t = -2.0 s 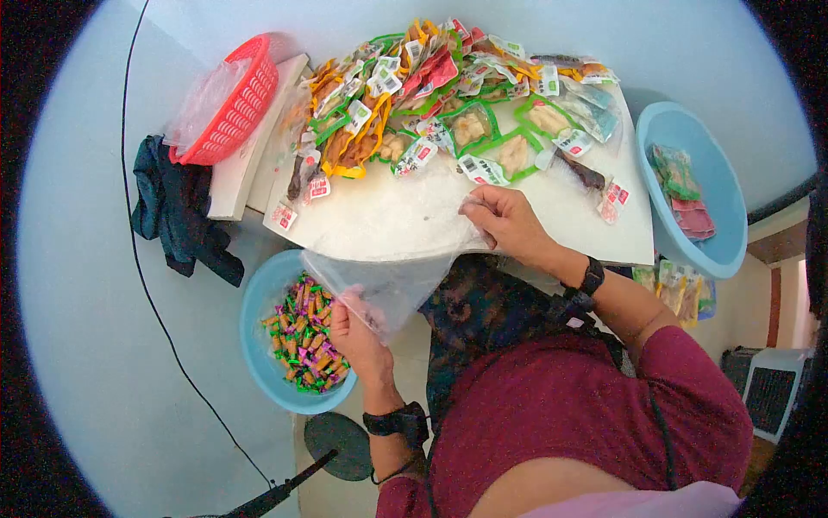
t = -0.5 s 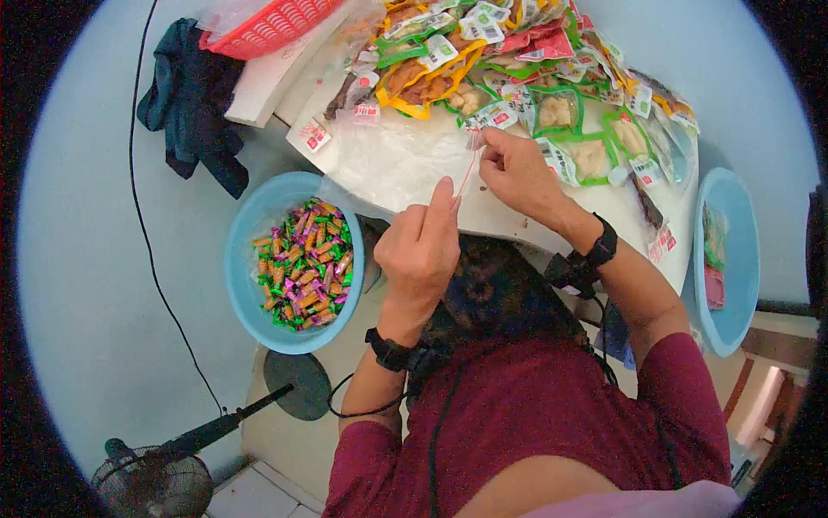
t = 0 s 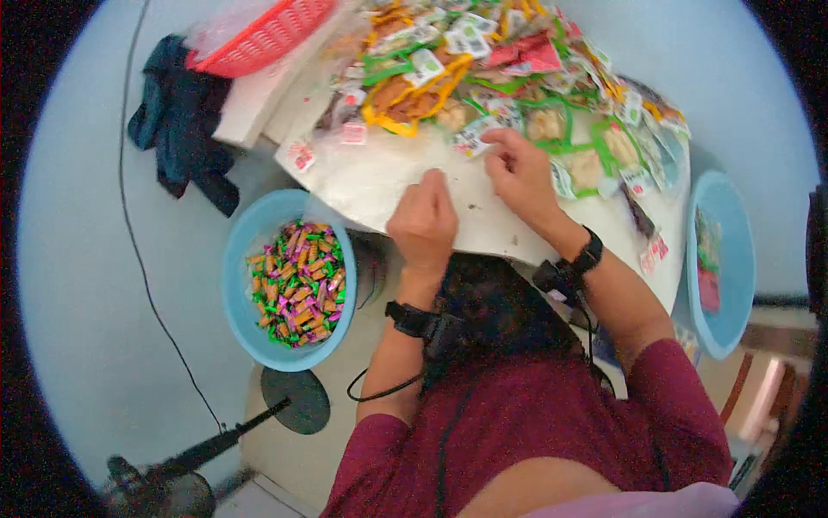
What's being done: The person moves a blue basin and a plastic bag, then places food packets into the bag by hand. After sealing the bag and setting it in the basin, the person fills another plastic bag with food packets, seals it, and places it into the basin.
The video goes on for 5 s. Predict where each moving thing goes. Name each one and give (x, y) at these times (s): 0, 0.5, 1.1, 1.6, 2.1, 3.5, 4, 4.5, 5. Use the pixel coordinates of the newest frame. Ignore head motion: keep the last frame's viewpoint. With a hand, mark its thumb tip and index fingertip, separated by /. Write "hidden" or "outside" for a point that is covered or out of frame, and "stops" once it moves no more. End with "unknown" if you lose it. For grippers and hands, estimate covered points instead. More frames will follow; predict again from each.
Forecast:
clear plastic zip bag: (375, 181) (391, 174) (390, 165) (389, 165) (394, 164) (363, 177) stops
right hand: (490, 159)/(483, 140) (478, 173)/(470, 157) (495, 167)/(491, 151) (498, 162)/(499, 154) (502, 164)/(503, 150) (509, 154)/(512, 152) (499, 145)/(513, 148) (467, 125)/(481, 129) (425, 89)/(417, 79)

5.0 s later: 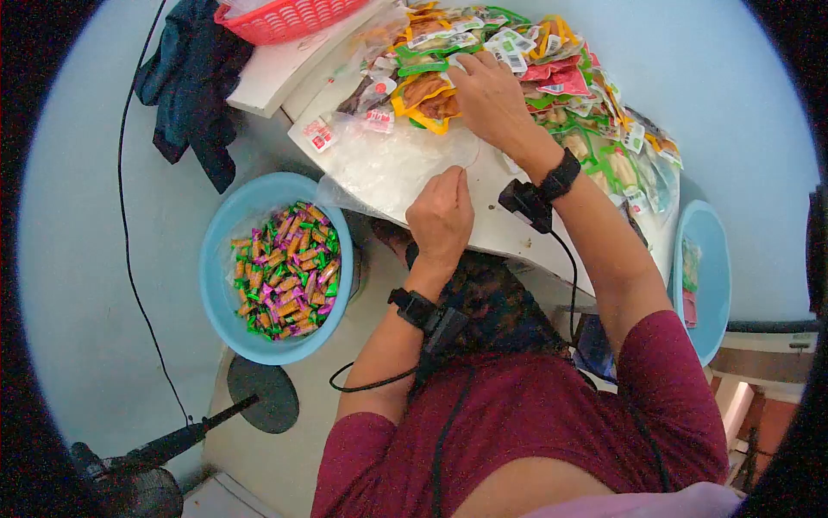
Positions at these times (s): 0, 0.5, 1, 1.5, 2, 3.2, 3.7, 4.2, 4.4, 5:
clear plastic zip bag: (392, 168) (391, 167) (392, 170) (400, 172) (405, 177) (434, 192) (447, 193) (437, 185) stops
yellow-edged food packet: (444, 102) (443, 100) (444, 99) (542, 199) (540, 203) (533, 213) (443, 200) (423, 200) stops
left hand: (462, 176)/(458, 171) (463, 176)/(458, 171) (460, 176)/(457, 171) (461, 175)/(459, 172) (469, 180)/(462, 173) (517, 202)/(513, 193) (523, 210)/(519, 199) (491, 211)/(489, 201) (492, 217)/(490, 209) (489, 225)/(487, 217)
right hand: (465, 90)/(460, 79) (464, 90)/(460, 82) (471, 103)/(466, 94) (551, 243)/(547, 222) (555, 229)/(572, 202) (561, 225)/(549, 195) (491, 218)/(478, 210) (526, 192)/(519, 197) (536, 134)/(529, 146) (455, 115)/(453, 123)

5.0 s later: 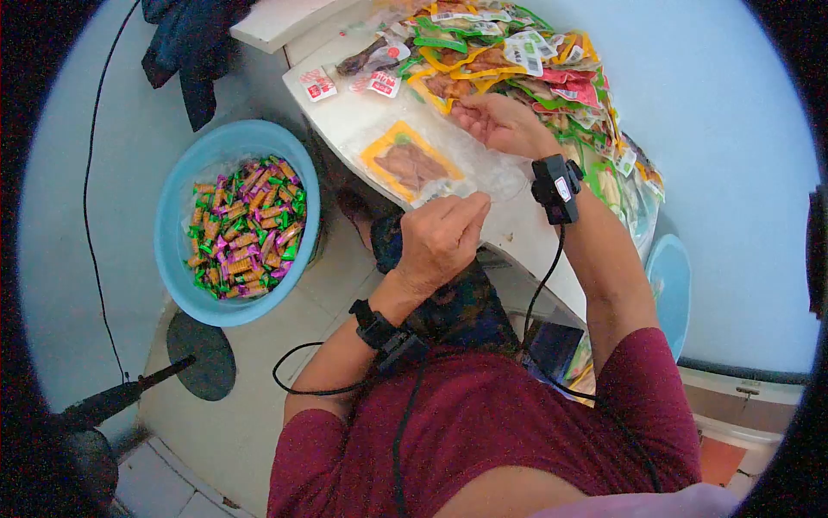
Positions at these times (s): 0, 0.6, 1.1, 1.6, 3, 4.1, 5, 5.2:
clear plastic zip bag: (433, 162) (443, 163) (468, 180) (471, 182) (447, 175) (452, 174) (457, 162) (460, 158)
yellow-edged food packet: (414, 167) (427, 172) (447, 183) (452, 185) (435, 180) (440, 181) (425, 176) (426, 173)
yellow-edged food packet: (453, 88) (572, 167) (566, 227) (559, 229) (546, 237) (554, 242) (456, 144) (451, 139)
left hand: (481, 208)/(482, 199) (482, 199)/(482, 191) (498, 205)/(498, 197) (505, 205)/(501, 195) (500, 199)/(502, 188) (509, 200)/(510, 189) stops
right hand: (464, 95)/(459, 102) (591, 188)/(587, 195) (595, 232)/(598, 211) (579, 232)/(596, 194) (585, 244)/(567, 226) (590, 246)/(577, 232) (480, 163)/(476, 156) (478, 150)/(479, 153)

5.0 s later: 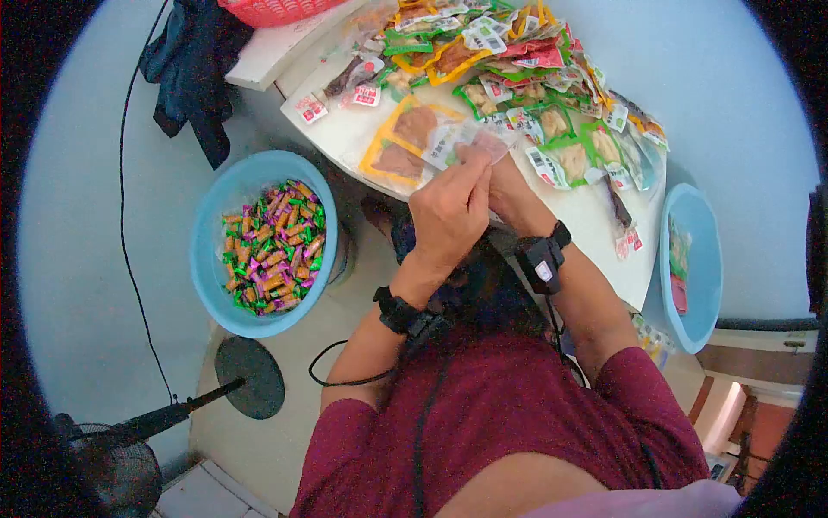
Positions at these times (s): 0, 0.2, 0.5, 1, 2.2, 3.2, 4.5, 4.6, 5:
clear plastic zip bag: (427, 145) (429, 142) (425, 141) (426, 139) (422, 142) (453, 148) (449, 150) (452, 150) (440, 151)
yellow-edged food packet: (401, 163) (402, 161) (400, 161) (405, 160) (405, 162) (424, 163) (424, 163) (423, 163) (413, 165)
yellow-edged food packet: (430, 132) (428, 129) (424, 128) (429, 129) (422, 129) (449, 131) (446, 133) (445, 133) (431, 134)
yellow-edged food packet: (462, 53) (462, 53) (462, 53) (462, 53) (463, 50) (553, 188) (578, 184) (566, 190) (517, 177)
right hand: (456, 144)/(452, 139) (455, 134)/(458, 137) (456, 128)/(458, 136) (460, 149)/(464, 123) (449, 63)/(447, 70) (561, 194)/(565, 193) (616, 171)/(603, 160) (605, 184)/(591, 169) (551, 183)/(538, 160)

